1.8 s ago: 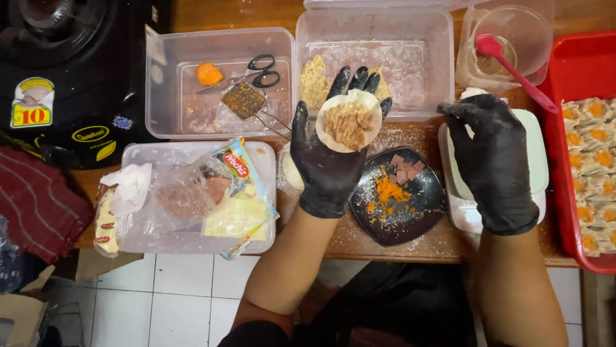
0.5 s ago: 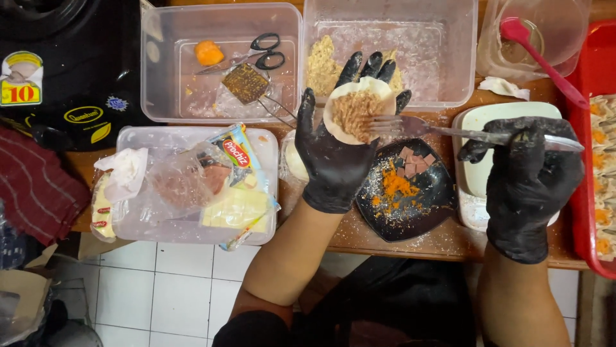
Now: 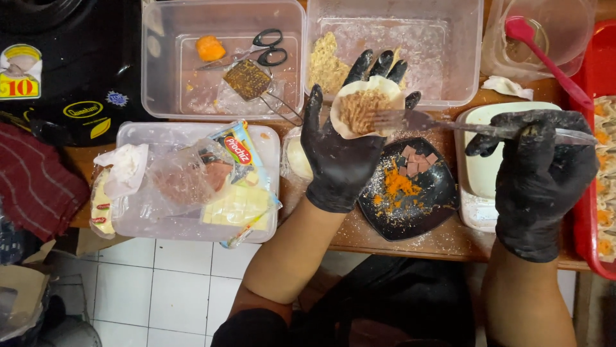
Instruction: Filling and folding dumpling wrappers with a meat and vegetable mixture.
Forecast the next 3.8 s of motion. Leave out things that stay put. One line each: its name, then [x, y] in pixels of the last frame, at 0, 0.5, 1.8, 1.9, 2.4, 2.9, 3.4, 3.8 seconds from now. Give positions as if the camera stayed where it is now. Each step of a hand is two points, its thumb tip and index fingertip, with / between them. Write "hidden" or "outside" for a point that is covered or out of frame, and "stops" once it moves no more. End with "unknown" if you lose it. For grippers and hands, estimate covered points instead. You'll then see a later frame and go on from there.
dumpling wrapper with meat filling: [366, 109] [366, 108] [486, 188] [494, 185] [524, 161] [524, 161] [524, 161] [517, 158]
metal fork: [476, 129] [466, 121] [400, 104] stops
left hand: [315, 91]/[369, 53] [316, 95]/[357, 71] [579, 241]/[550, 200] [576, 216]/[557, 169] [465, 179]/[485, 152] [520, 170]/[551, 156] [495, 149]/[508, 150] [490, 138]/[509, 143]
right hand: [539, 114]/[512, 126] [504, 111]/[485, 131] [566, 203]/[572, 163] [563, 199]/[576, 166] outside [611, 160]/[611, 141] [583, 131]/[566, 130] [542, 143]/[541, 151]

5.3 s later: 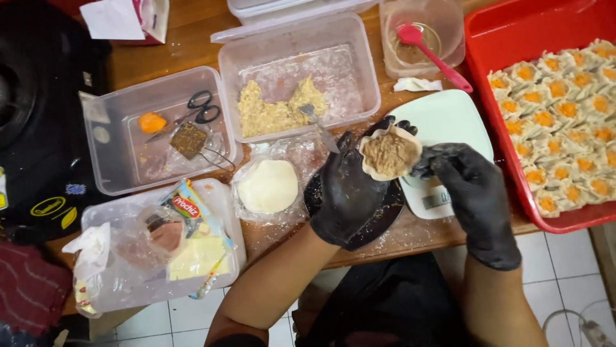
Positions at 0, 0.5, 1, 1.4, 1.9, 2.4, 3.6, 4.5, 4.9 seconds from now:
dumpling wrapper with meat filling: [390, 153] [394, 153] [399, 162] [407, 167] [401, 164] [400, 161] [402, 162] [395, 169] [396, 171]
left hand: [345, 142]/[375, 126] [357, 131]/[384, 127] [371, 131]/[394, 145] [362, 139]/[397, 143] [383, 168]/[405, 147] [379, 149]/[400, 140] [376, 143]/[397, 140] [379, 149]/[394, 139] [391, 176]/[393, 137]
right hand: [438, 159]/[433, 149] [426, 148]/[428, 146] [426, 156]/[432, 152] [433, 158]/[437, 150] [422, 158]/[427, 151] [418, 157]/[421, 155] [411, 158]/[416, 154] [411, 163]/[409, 156] [412, 166]/[412, 158]

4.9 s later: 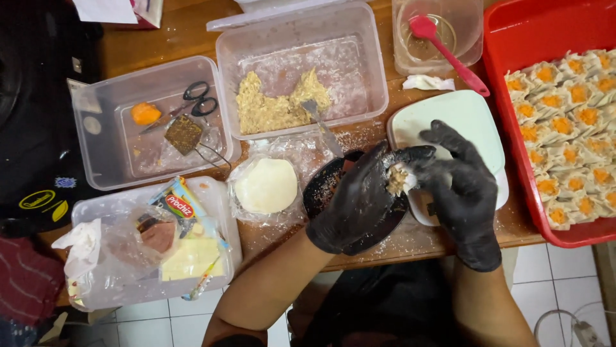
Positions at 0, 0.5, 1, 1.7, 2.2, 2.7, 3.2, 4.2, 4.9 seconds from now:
dumpling wrapper with meat filling: [399, 178] [415, 185] [473, 191] [346, 203] [298, 115] [328, 151] [343, 148] [333, 149] [335, 146]
metal fork: [324, 129] [324, 129] [324, 129] [324, 129] [377, 116] [462, 93] [431, 97] [449, 87] [444, 83]
left hand: [395, 185]/[398, 142] [401, 207]/[405, 139] [401, 192]/[414, 166] [379, 206]/[366, 202] [323, 124]/[305, 89] [354, 142]/[342, 145] [364, 152]/[352, 136] [363, 145]/[351, 147] [363, 141]/[354, 133]
right hand: [417, 173]/[417, 165] [398, 207]/[411, 154] [422, 187]/[450, 176] [405, 146]/[403, 126] [387, 117]/[382, 128] [493, 71]/[475, 88] [429, 74]/[422, 107] [476, 64]/[461, 84] [468, 63]/[454, 77]

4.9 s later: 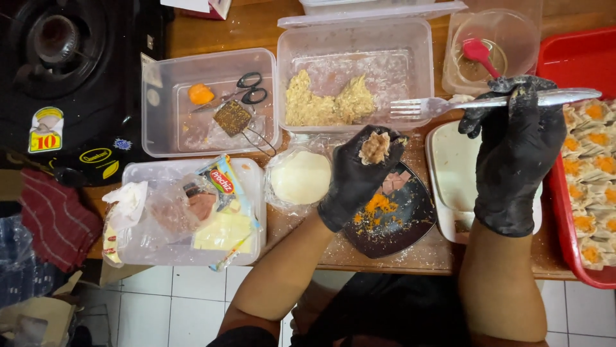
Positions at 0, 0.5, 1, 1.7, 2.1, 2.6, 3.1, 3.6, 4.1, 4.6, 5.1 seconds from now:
dumpling wrapper with meat filling: [374, 148] [385, 139] [372, 152] [380, 155] [376, 156] [382, 162] [393, 160] [390, 169] [385, 163] [363, 134] [334, 130]
metal fork: [493, 102] [497, 99] [488, 117] [505, 115] [491, 129] [478, 130] [503, 123] [490, 123] [493, 126] [484, 88] [383, 135]
left hand: [402, 148]/[394, 139] [406, 151]/[393, 130] [402, 153]/[390, 142] [409, 157]/[389, 144] [401, 154]/[389, 150] [408, 168]/[396, 152] [413, 165]/[398, 142] [412, 177]/[399, 145] [417, 168]/[402, 150] [394, 142]/[373, 130] [358, 125]/[324, 110]
right hand: [522, 85]/[505, 98] [527, 84]/[505, 99] [521, 94]/[505, 110] [559, 101]/[541, 115] [535, 103]/[515, 130] [502, 97]/[487, 129] [563, 87]/[535, 125] [512, 95]/[496, 129] [526, 100]/[513, 117] [500, 72]/[495, 112] [394, 133]/[382, 118]

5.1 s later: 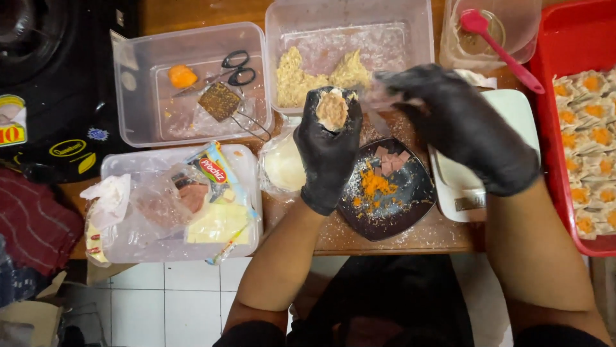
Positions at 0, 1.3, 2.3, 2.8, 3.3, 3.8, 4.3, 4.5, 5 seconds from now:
dumpling wrapper with meat filling: [332, 110] [411, 167] [420, 181] [466, 187] [524, 119] [577, 58] [553, 67] [591, 67] [591, 67]
left hand: [356, 104]/[320, 88] [431, 165]/[420, 159] [435, 180]/[429, 170] [449, 195]/[455, 168] [549, 143]/[594, 156] [531, 128]/[551, 119] [507, 138]/[526, 122] [477, 149]/[496, 133] [418, 159]/[434, 147]
right hand: [395, 111]/[383, 95] [461, 167]/[457, 157] [438, 193]/[418, 180] [468, 216]/[468, 155] [588, 209]/[572, 176] [569, 61]/[559, 38] [559, 63]/[543, 33] outside/[601, 51] [544, 274]/[564, 268]

